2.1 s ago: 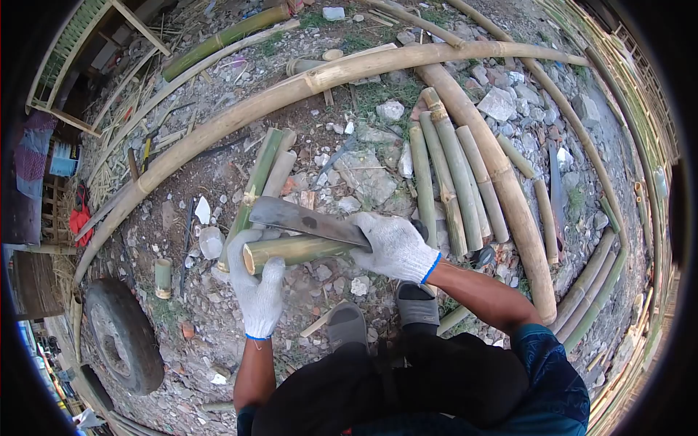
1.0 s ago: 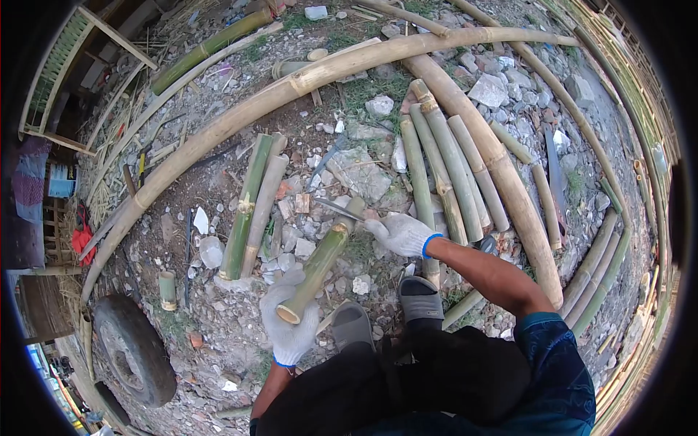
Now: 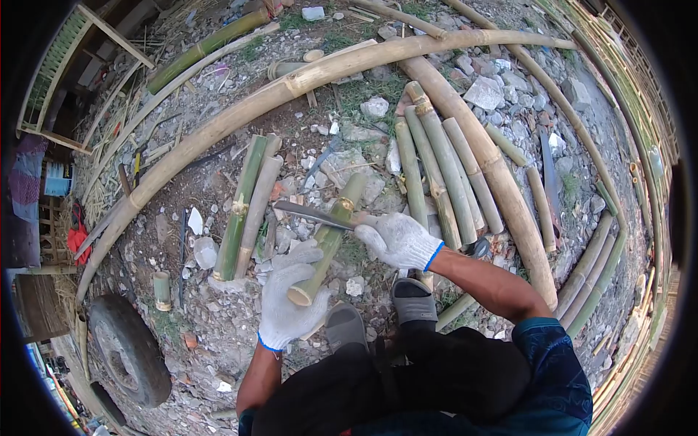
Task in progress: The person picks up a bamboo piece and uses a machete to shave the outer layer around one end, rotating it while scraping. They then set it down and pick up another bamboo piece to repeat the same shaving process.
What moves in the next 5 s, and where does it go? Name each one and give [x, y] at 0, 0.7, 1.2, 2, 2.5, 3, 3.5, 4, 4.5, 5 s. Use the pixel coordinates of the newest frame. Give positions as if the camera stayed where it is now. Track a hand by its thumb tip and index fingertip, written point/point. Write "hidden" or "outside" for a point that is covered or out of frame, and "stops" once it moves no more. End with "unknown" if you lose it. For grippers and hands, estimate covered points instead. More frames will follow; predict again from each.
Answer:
machete: [316, 216] [328, 211] [327, 217] [334, 199] [335, 198] [315, 224] [327, 206] [337, 192] [336, 198] [325, 221]
left hand: [328, 288]/[312, 271] [335, 301]/[332, 288] [333, 314]/[335, 301] [289, 290]/[270, 270] [291, 284]/[276, 269] [303, 290]/[292, 275] [311, 294]/[302, 278] [316, 293]/[308, 278] [320, 297]/[316, 285] [324, 304]/[324, 293]
right hand: [360, 224]/[366, 226] [369, 221]/[372, 220] [368, 226]/[373, 229] [362, 220]/[368, 223] [359, 221]/[367, 222] [355, 228]/[364, 230] [360, 220]/[369, 227] [366, 212]/[373, 218] [364, 218]/[369, 223] [360, 236]/[373, 238]

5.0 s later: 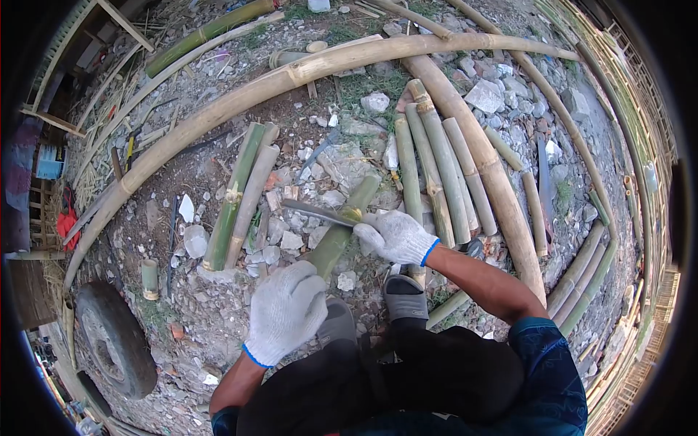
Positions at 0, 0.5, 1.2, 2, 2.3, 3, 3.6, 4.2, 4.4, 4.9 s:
machete: [322, 214] [319, 230] [342, 204] [339, 217] [347, 213] [348, 231] [357, 207] [338, 213] [332, 202] [319, 223]
green bamboo piece with a middle node: [341, 232] [345, 232] [352, 236] [360, 234] [363, 238] [368, 243] [364, 245] [337, 246] [340, 233] [339, 235]
left hand: [319, 298]/[321, 286] [321, 305]/[326, 295] [330, 314]/[339, 305] [339, 321]/[348, 314] [349, 323]/[358, 316] [360, 332]/[362, 329] [353, 324]/[366, 314] [331, 313]/[323, 295] [337, 305]/[337, 295] [331, 307]/[333, 301]
right hand: [357, 230]/[369, 233] [358, 239]/[369, 238] [374, 216]/[383, 221] [373, 227]/[384, 227] [380, 222]/[389, 223] [383, 240]/[394, 240] [385, 222]/[395, 226] [369, 233]/[374, 233] [360, 225]/[370, 227] [356, 229]/[365, 229]

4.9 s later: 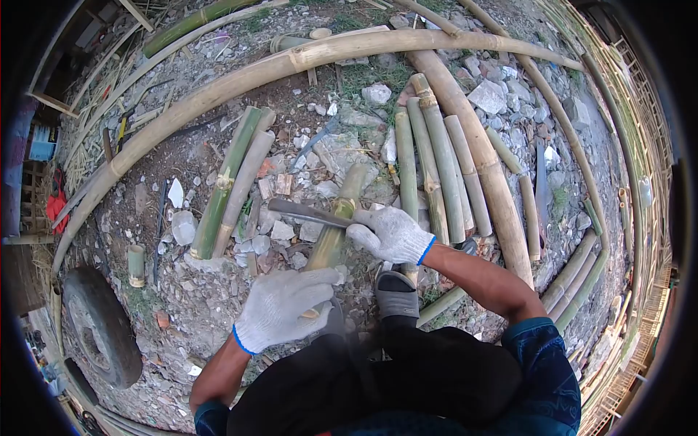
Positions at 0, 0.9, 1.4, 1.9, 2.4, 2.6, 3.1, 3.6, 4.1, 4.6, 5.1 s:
machete: [313, 215] [317, 221] [328, 209] [352, 174] [440, 162] [441, 157] [423, 174] [362, 178] [369, 131] [275, 172] [297, 125]
green bamboo piece with a middle node: [336, 229] [338, 230] [343, 229] [345, 231] [207, 173] [200, 174] stops
gray-green bamboo piece with an end node: [444, 156] [444, 156] [444, 156] [444, 156] [444, 156] [445, 153] [395, 191] [321, 201] [297, 177] [313, 182] [324, 187]
left hand: [324, 304]/[326, 298] [325, 320]/[332, 308] [327, 325]/[332, 316] [327, 318]/[331, 316] [199, 247]/[164, 239] [223, 252]/[186, 233] [281, 211]/[276, 187] [227, 169]/[228, 136] [261, 222]/[221, 188] [317, 234]/[263, 195] [327, 240]/[273, 201]
right hand: [353, 223]/[360, 223] [355, 229]/[369, 230] [363, 216]/[374, 220] [376, 185]/[395, 198] [441, 188]/[460, 187] [443, 187]/[459, 188] [415, 232]/[418, 214] [376, 227]/[371, 200] [382, 200]/[371, 176] [356, 245]/[341, 179] [363, 248]/[362, 164]

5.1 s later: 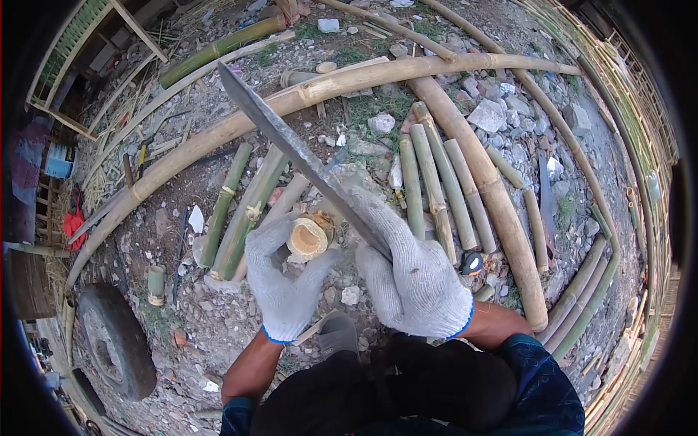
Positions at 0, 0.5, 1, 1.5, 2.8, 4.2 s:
machete: [305, 161] [295, 201] [294, 177] [284, 203] [293, 197] [289, 200]
left hand: [335, 256]/[288, 224] [327, 262]/[287, 226] [329, 267]/[288, 231] [330, 256]/[300, 229] [301, 260]/[262, 230] [319, 262]/[302, 232]
right hand: [363, 260]/[358, 191] [365, 263]/[353, 216] [365, 266]/[352, 201] [359, 264]/[340, 197] [353, 259]/[352, 192] [355, 266]/[342, 214]

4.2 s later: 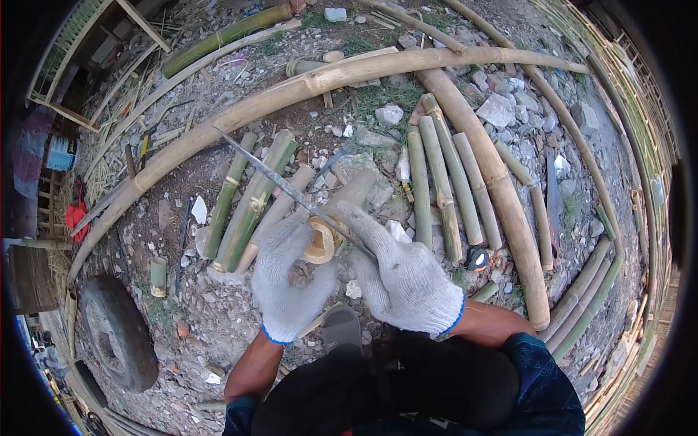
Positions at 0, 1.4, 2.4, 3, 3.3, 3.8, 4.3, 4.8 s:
machete: [297, 194] [321, 194] [306, 200] [307, 201] [306, 202] [300, 196] stops
left hand: [326, 258]/[309, 228] [313, 258]/[286, 228] [330, 257]/[312, 231] [322, 255]/[307, 229] [324, 253]/[301, 231] [326, 256]/[297, 231] [318, 252]/[298, 228] [327, 253]/[304, 233]

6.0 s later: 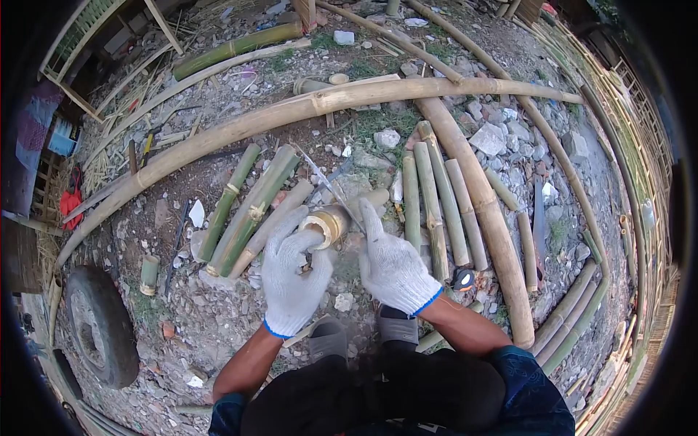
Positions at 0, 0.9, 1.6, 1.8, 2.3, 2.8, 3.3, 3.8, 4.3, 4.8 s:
machete: [330, 190] [325, 181] [301, 192] [301, 192] [327, 199] [293, 183] [309, 197] [310, 189] [313, 199] [300, 197]
gray-green bamboo piece with an end node: [349, 211] [327, 209] [324, 212] [323, 213] [319, 216] [318, 217] [325, 215] [330, 220] [338, 219] [335, 221]
left hand: [324, 251]/[316, 233] [310, 247]/[297, 234] [317, 251]/[305, 239] [311, 255]/[299, 242] [301, 254]/[289, 240] [300, 255]/[288, 242] [305, 261]/[298, 248] [313, 274]/[306, 259] [328, 273]/[324, 257] [318, 273]/[317, 258]
right hand: [366, 250]/[374, 201] [348, 230]/[353, 195] [342, 261]/[337, 216] [341, 267]/[336, 215] [354, 262]/[356, 215] [339, 270]/[336, 214] [350, 260]/[345, 217] [350, 269]/[350, 215] [354, 263]/[352, 212] [361, 272]/[351, 221]

